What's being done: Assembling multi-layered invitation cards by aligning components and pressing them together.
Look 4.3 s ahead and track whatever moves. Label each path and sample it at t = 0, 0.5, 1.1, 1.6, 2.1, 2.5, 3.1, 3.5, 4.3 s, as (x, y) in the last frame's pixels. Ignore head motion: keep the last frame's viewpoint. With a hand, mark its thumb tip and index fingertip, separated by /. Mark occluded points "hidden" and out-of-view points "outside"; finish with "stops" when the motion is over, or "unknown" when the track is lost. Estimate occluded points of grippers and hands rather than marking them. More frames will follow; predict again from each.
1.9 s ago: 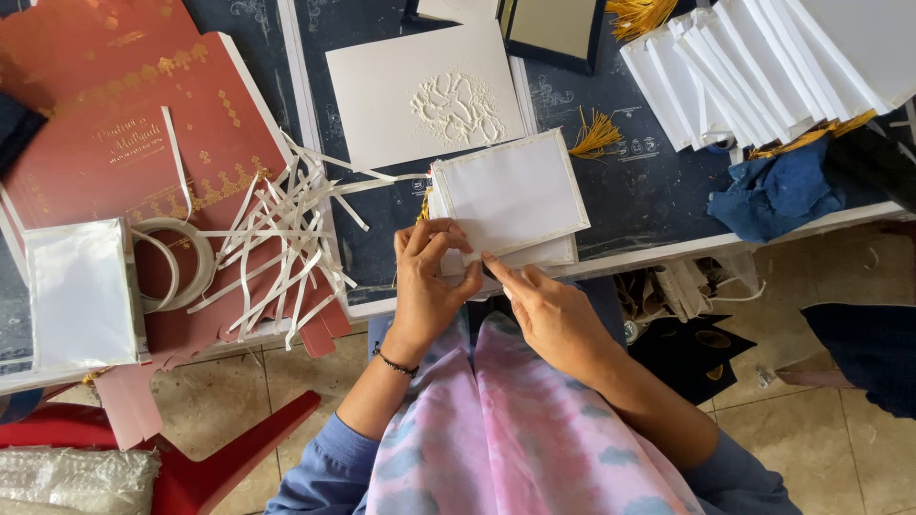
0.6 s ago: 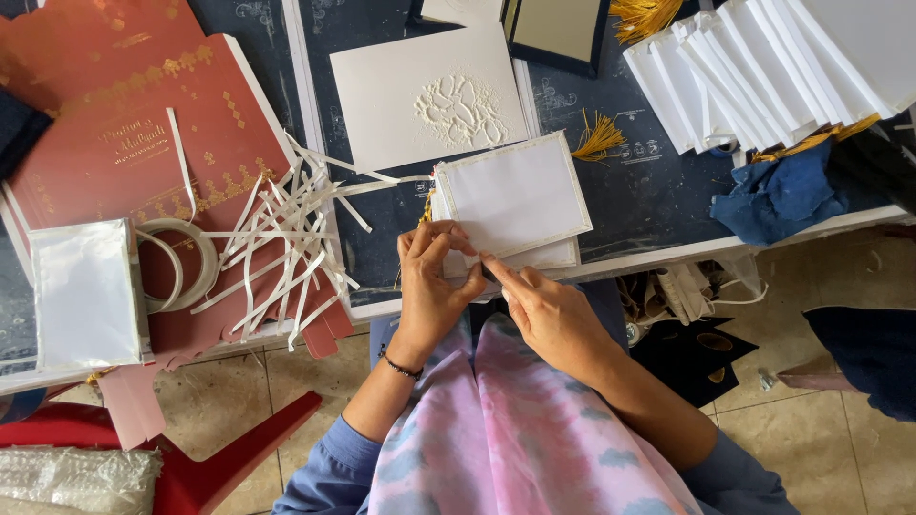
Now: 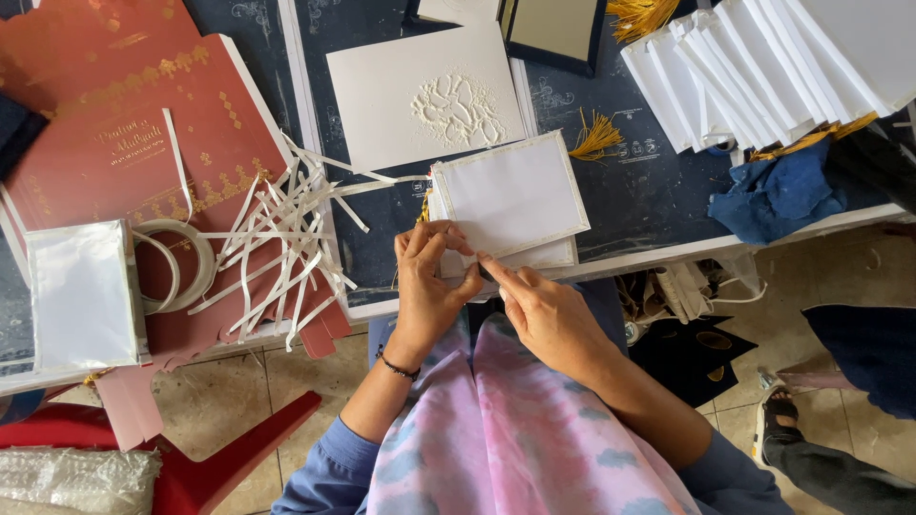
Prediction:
pink craft knife: (485, 272) (483, 269) (517, 258) (577, 245) (584, 243) (587, 243) (619, 221) (620, 229) (616, 231)
left hand: (478, 268)/(469, 257) (478, 269)/(468, 259) (477, 270)/(467, 259) (477, 271)/(469, 263) (464, 268)/(460, 258) (569, 248)/(570, 227) (580, 238)/(572, 234) (579, 242)/(570, 243) (592, 234)/(585, 239)
right hand: (509, 295)/(480, 256) (501, 290)/(479, 261) (533, 283)/(517, 238) (586, 268)/(580, 223) (591, 265)/(589, 227) (598, 267)/(591, 228) (586, 230)/(586, 225) (581, 244)/(588, 238) (574, 245)/(585, 235)

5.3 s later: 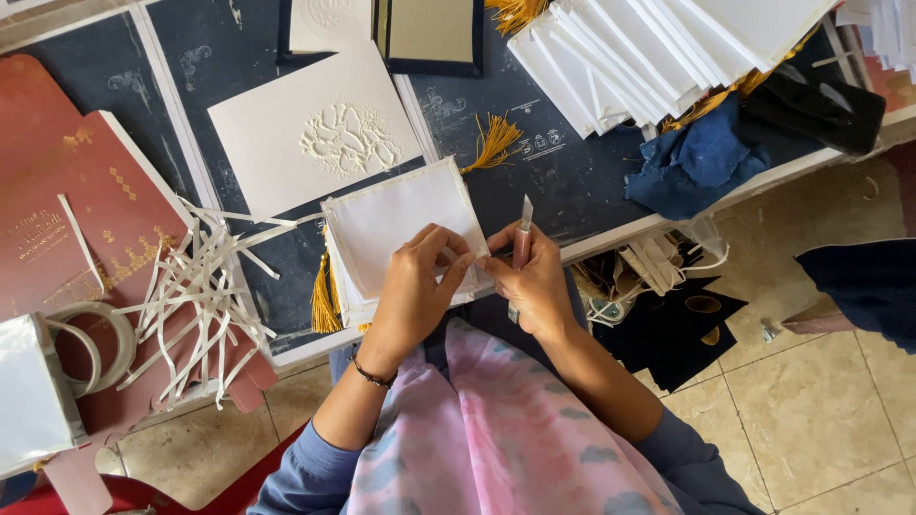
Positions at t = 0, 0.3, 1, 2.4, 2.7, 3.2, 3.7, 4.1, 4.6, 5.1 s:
pink craft knife: (522, 236) (520, 240) (502, 254) (491, 258) (490, 259) (494, 240) (409, 261) (403, 260) (357, 305) (362, 302)
white tape backing strip: (469, 257) (461, 258) (468, 254) (460, 258) (450, 258) (411, 265) (333, 329) (321, 326) (347, 384) (263, 374)
left hand: (469, 257)/(466, 258) (474, 259)/(467, 259) (476, 261)/(471, 268) (471, 260)/(469, 267) (461, 258)/(461, 263) (410, 265)/(406, 280) (331, 357)/(329, 368) (309, 353)/(306, 366) (353, 385)/(353, 392) (279, 371)/(289, 375)
right hand: (478, 263)/(491, 252) (476, 263)/(491, 255) (513, 265)/(511, 259) (515, 275)/(509, 261) (516, 277)/(513, 265) (494, 255)/(507, 261) (421, 277)/(428, 263) (424, 269)/(426, 261) (385, 308)/(395, 298) (407, 306)/(402, 301)

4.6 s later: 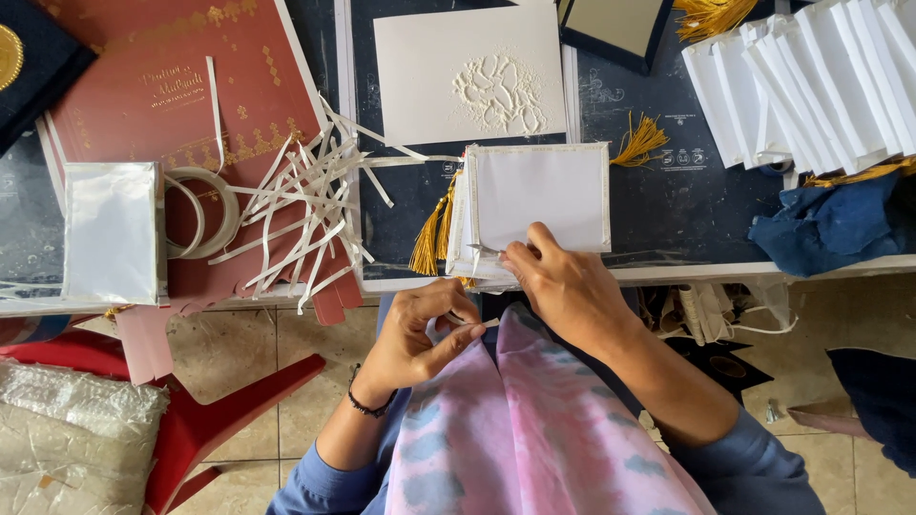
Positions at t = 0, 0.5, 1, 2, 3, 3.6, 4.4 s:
pink craft knife: (494, 253) (492, 252) (642, 181) (684, 192) stops
white tape backing strip: (477, 325) (404, 288) (278, 202) hidden hidden hidden hidden
left hand: (484, 328)/(479, 334) (422, 290)/(426, 299) (290, 208)/(269, 174) (412, 207)/(420, 200) (421, 209)/(428, 197) (468, 241)/(482, 234) (463, 241)/(481, 238)
right hand: (509, 265)/(517, 259) (523, 271)/(519, 265) (638, 189)/(642, 182) (490, 122)/(528, 97) (675, 181)/(620, 188) (621, 275)/(612, 238) (603, 282)/(597, 243)

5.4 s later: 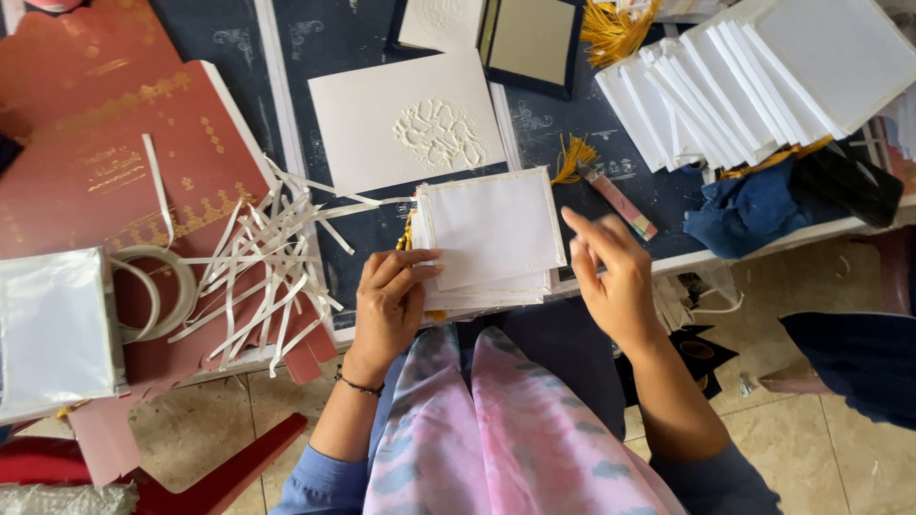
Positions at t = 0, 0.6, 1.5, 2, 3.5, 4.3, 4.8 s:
right hand: (578, 240)/(563, 210) (414, 154)/(413, 133) (484, 309)/(451, 284) (493, 310)/(452, 281) (434, 163)/(458, 149) (531, 301)/(519, 273) (461, 326)/(457, 278)

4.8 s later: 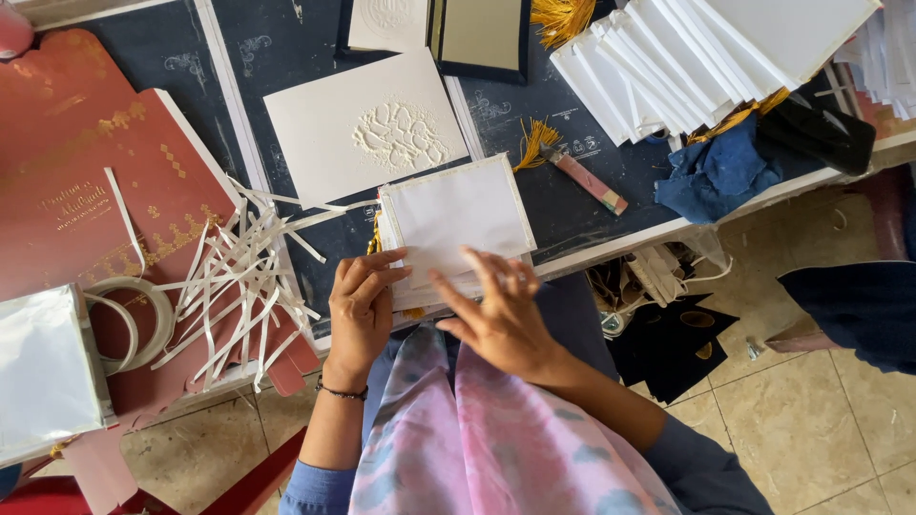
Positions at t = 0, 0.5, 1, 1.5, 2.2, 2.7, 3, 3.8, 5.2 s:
white card with gold tassel: (459, 219) (461, 221) (462, 221) (459, 220) (695, 59) (799, 8) (790, 24) stops
left hand: (380, 275)/(411, 271) (385, 273)/(412, 271) (386, 276)/(413, 270) (383, 272)/(401, 262) (379, 274)/(397, 259) (381, 266)/(398, 252) (398, 228)/(397, 195) (407, 298)/(402, 275) (495, 322)/(502, 306)
right hand: (437, 322)/(426, 275) (453, 320)/(448, 272) (577, 259)/(580, 225) (513, 203)/(517, 179) (758, 99)/(776, 74) (862, 19)/(869, 26) (848, 81)/(845, 61) (576, 201)/(576, 165) (550, 294)/(519, 268)

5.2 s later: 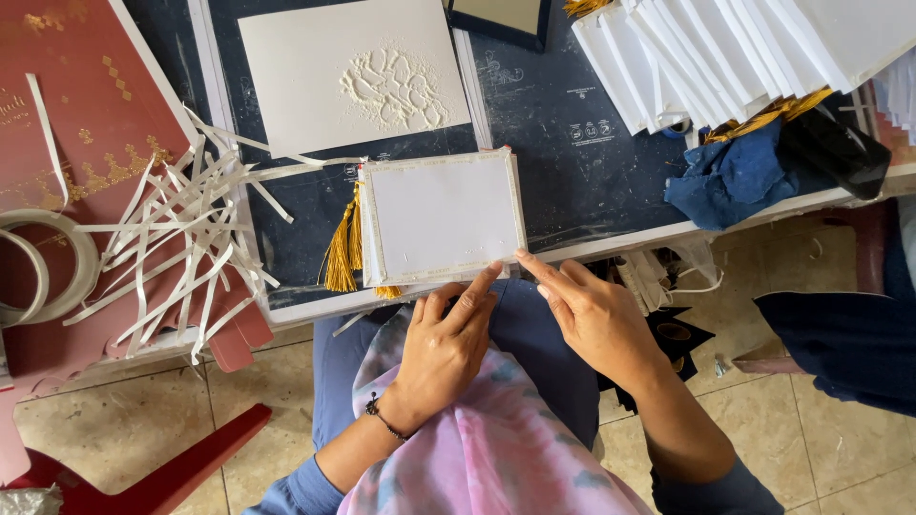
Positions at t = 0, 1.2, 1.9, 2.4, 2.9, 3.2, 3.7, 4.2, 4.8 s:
left hand: (484, 313)/(493, 296) (487, 313)/(514, 271) (486, 317)/(513, 270) (487, 317)/(513, 270) (484, 320)/(512, 270) (484, 322)/(513, 272) (483, 325)/(514, 276) (482, 324)/(514, 273) (470, 328)/(512, 271)

